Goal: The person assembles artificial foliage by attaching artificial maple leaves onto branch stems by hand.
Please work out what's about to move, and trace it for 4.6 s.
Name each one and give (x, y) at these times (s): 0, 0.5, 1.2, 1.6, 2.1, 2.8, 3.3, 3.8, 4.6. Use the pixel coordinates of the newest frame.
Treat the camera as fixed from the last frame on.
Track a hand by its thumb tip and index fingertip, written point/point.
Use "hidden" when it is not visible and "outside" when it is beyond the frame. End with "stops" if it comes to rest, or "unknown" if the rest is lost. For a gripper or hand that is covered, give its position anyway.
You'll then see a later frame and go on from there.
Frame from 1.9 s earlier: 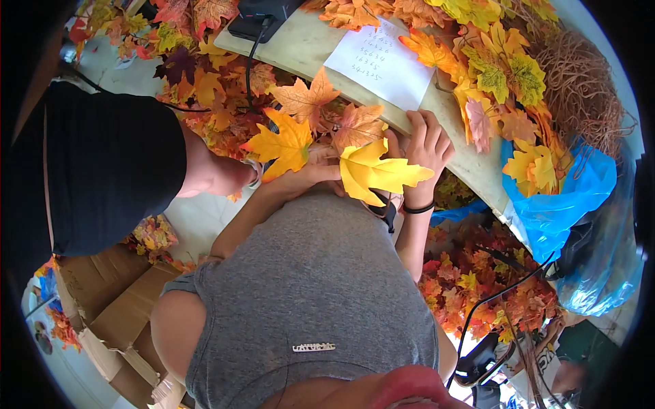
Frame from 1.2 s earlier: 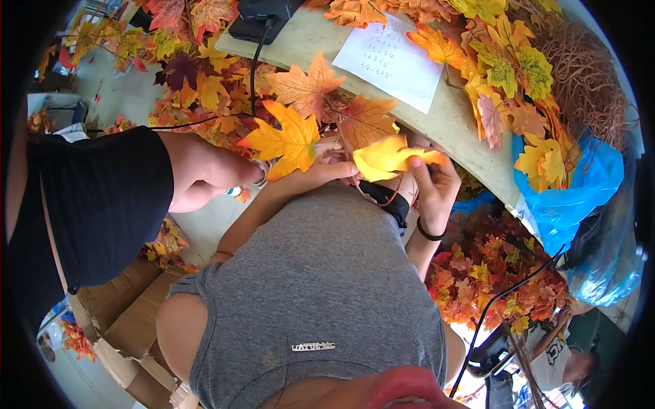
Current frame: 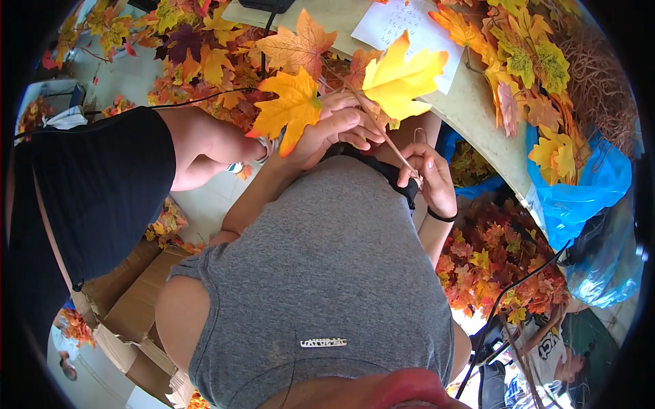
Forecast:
brown branch stem with maple leaves: (350, 94) (344, 99) (342, 115) (341, 116) (349, 114) (366, 115) (371, 107) (366, 107) (352, 107)
speckled yellow-green leaf sprig: (517, 59) (517, 59) (517, 59) (517, 59) (517, 59) (517, 59) (517, 59) (517, 59) (558, 91)
left hand: (356, 109)/(375, 112) (362, 125)/(363, 116) (365, 139)/(375, 132) (358, 133)/(363, 133) (368, 148)/(371, 146) (380, 131)/(387, 134) (395, 126)/(398, 127) (388, 125)/(390, 129) (378, 121)/(382, 124)
right hand: (429, 155)/(402, 154) (396, 149)/(400, 143) (376, 146)/(381, 140) (373, 146)/(380, 143) (375, 152)/(374, 133) (420, 134)/(422, 112) (555, 66)/(555, 58) (537, 50)/(534, 45) (550, 49)/(555, 48)

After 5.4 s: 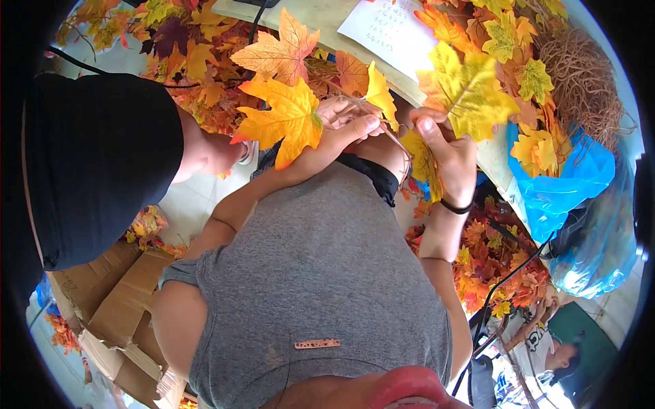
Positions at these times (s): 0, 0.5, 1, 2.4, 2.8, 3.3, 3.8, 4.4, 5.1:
brown branch stem with maple leaves: (338, 94) (345, 100) (352, 100) (354, 105) (352, 105) (365, 90) (365, 86) (343, 91) (342, 94)
speckled yellow-green leaf sprig: (467, 94) (452, 103) (445, 112) (443, 125) (375, 140) (365, 119) (413, 79) (385, 104) (380, 90)
left hand: (373, 118)/(377, 114) (380, 125)/(383, 118) (379, 126)/(381, 119) (378, 123)/(380, 123) (370, 116)/(397, 115) (367, 123)/(373, 120) (406, 126)/(405, 125) (363, 117)/(373, 121) (360, 112)/(370, 114)
right hand: (421, 122)/(417, 117) (415, 123)/(399, 125) (401, 129)/(394, 128) (399, 136)/(397, 132) (394, 136)/(395, 115) (403, 110)/(395, 94) (411, 94)/(420, 81) outside unknown

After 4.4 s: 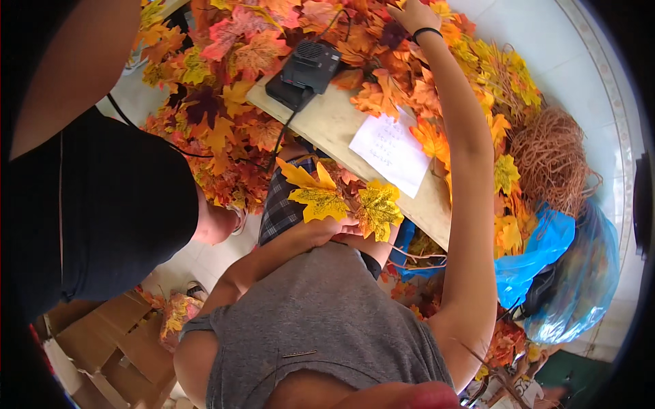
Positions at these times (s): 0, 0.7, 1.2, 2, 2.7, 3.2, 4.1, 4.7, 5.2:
brown branch stem with maple leaves: (343, 192) (342, 195) (342, 193) (359, 205) (358, 210) (358, 211) (386, 205) (351, 210) (342, 197)
speckled yellow-green leaf sprig: (377, 208) (376, 197) (385, 190) (406, 193) (409, 198) (408, 210) (424, 181) (387, 195) (376, 175)
purple and red leaf sprig: (393, 34) (458, 12) (414, 283) (394, 276) (396, 284) (388, 288) (398, 258) (386, 245) (389, 215)
left hand: (358, 216)/(365, 219) (356, 213)/(363, 214) (368, 214)/(368, 213) (382, 231)/(378, 225) (386, 238)/(382, 233) (379, 230)/(381, 244) (383, 231)/(387, 242) (347, 244)/(355, 243) (366, 230)/(369, 227)
right hand: (391, 7)/(405, 9) outside (426, 247)/(426, 243) (398, 241)/(396, 241) (400, 249)/(397, 245) (387, 256)/(387, 249) (403, 234)/(406, 223) (438, 168)/(444, 165) (441, 182)/(442, 179)

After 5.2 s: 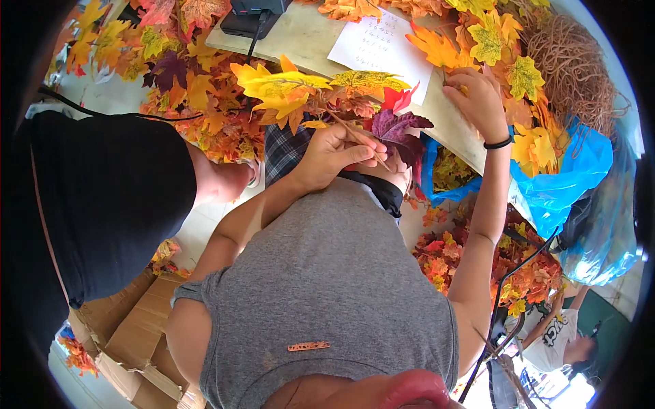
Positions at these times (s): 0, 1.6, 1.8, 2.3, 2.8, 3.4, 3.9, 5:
brown branch stem with maple leaves: (333, 115) (335, 112) (335, 121) (339, 126) (351, 127) (377, 111) (353, 126) (334, 115)
speckled yellow-green leaf sprig: (368, 82) (363, 83) (366, 94) (374, 98) (392, 103) (387, 101) (383, 99) hidden
purple and red leaf sprig: (397, 129) (385, 110) (385, 116) (387, 119) (401, 124) (412, 81) (390, 115) (327, 90)
large yellow-orange leaf: (461, 63) (409, 200) (402, 200) (397, 205) (399, 211) (420, 141) (393, 182) (413, 81)
speckled yellow-green leaf sprig: (486, 43) (486, 43) (486, 43) (486, 43) (486, 43) (486, 43) (486, 43) (455, 148)
left hand: (369, 149)/(373, 145) (368, 135)/(362, 136) (370, 149)/(367, 147) (373, 152)/(370, 148) (381, 158)/(379, 158) (376, 145)/(391, 151) (374, 163)/(385, 160) (376, 126)/(374, 123)
right hand: (454, 87)/(454, 84) (400, 154)/(400, 149) (395, 160)/(394, 154) (390, 166)/(391, 159) (393, 168)/(393, 164) (409, 119)/(412, 109) (506, 47)/(507, 41) (395, 132)/(398, 123)

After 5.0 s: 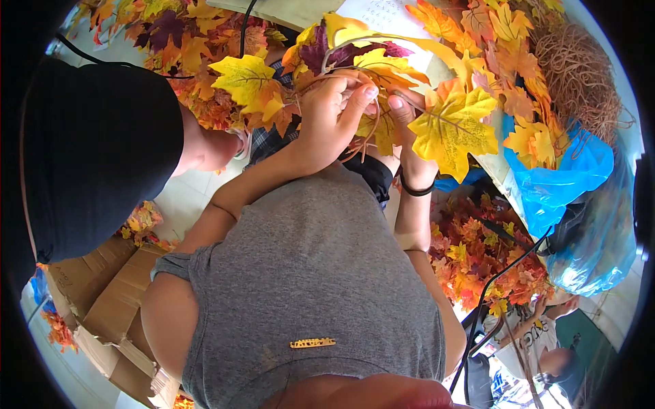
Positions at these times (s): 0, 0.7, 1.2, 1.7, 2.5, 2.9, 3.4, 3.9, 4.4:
brown branch stem with maple leaves: (327, 76) (326, 81) (327, 92) (329, 98) (329, 98) (328, 99) (329, 105) (317, 54) (276, 46)
purple and red leaf sprig: (322, 49) (315, 55) (321, 75) (317, 71) (320, 73) (320, 71) (335, 78) hidden hidden
large yellow-orange leaf: (414, 49) (410, 56) (372, 140) (405, 119) (409, 116) (415, 118) (405, 140) hidden hidden
speckled yellow-green leaf sprig: (452, 128) (445, 134) (455, 144) (452, 117) (455, 116) (453, 111) (447, 119) (385, 50) (315, 29)
left hand: (371, 90)/(369, 89) (367, 96)/(365, 92) (346, 129)/(344, 122) (368, 117)/(364, 113) (367, 119)/(361, 112) (367, 118)/(359, 115) (369, 125)/(368, 124) (320, 58)/(329, 61) (261, 39)/(278, 39)
right hand: (391, 98)/(394, 91) (382, 107)/(379, 102) (383, 144)/(389, 114) (383, 132)/(382, 114) (384, 129)/(384, 119) (383, 134)/(383, 121) (389, 150)/(391, 122) (391, 124)/(395, 113) (347, 130)/(347, 129)

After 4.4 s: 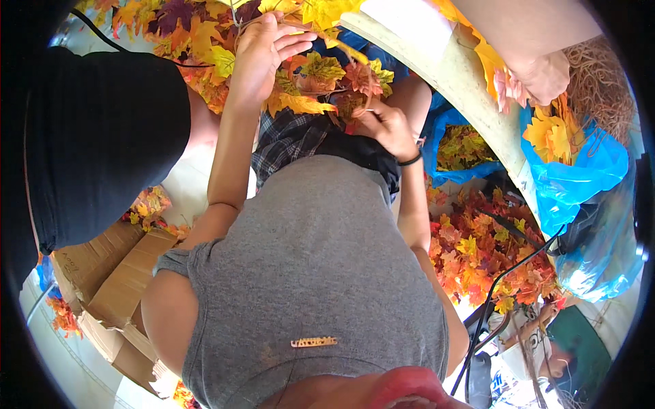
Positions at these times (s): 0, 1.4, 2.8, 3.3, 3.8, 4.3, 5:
brown branch stem with maple leaves: (287, 25) (327, 45) (320, 43) (291, 43) (303, 32) (293, 51) (305, 54)
large yellow-orange leaf: hidden outside outside (226, 4) outside (235, 13) (221, 9)
speckled yellow-green leaf sprig: (327, 10) (358, 49) (364, 34) (332, 34) (363, 26) (349, 42) (351, 25)
peach-orange leaf sprig: (536, 94) (536, 94) (534, 104) (538, 112) (565, 127) (320, 164) (413, 18)
left hand: (270, 17)/(289, 17) (314, 40)/(328, 56) (323, 49)/(325, 47) (298, 48)/(300, 48) (330, 42)/(332, 43) (316, 57)/(318, 60) (340, 61)/(343, 55)
right hand: (360, 113)/(361, 112) (454, 120)/(453, 114) (560, 108)/(557, 97) (558, 116)/(555, 112) (562, 107)/(557, 103) (352, 174)/(350, 167) (371, 59)/(363, 58)

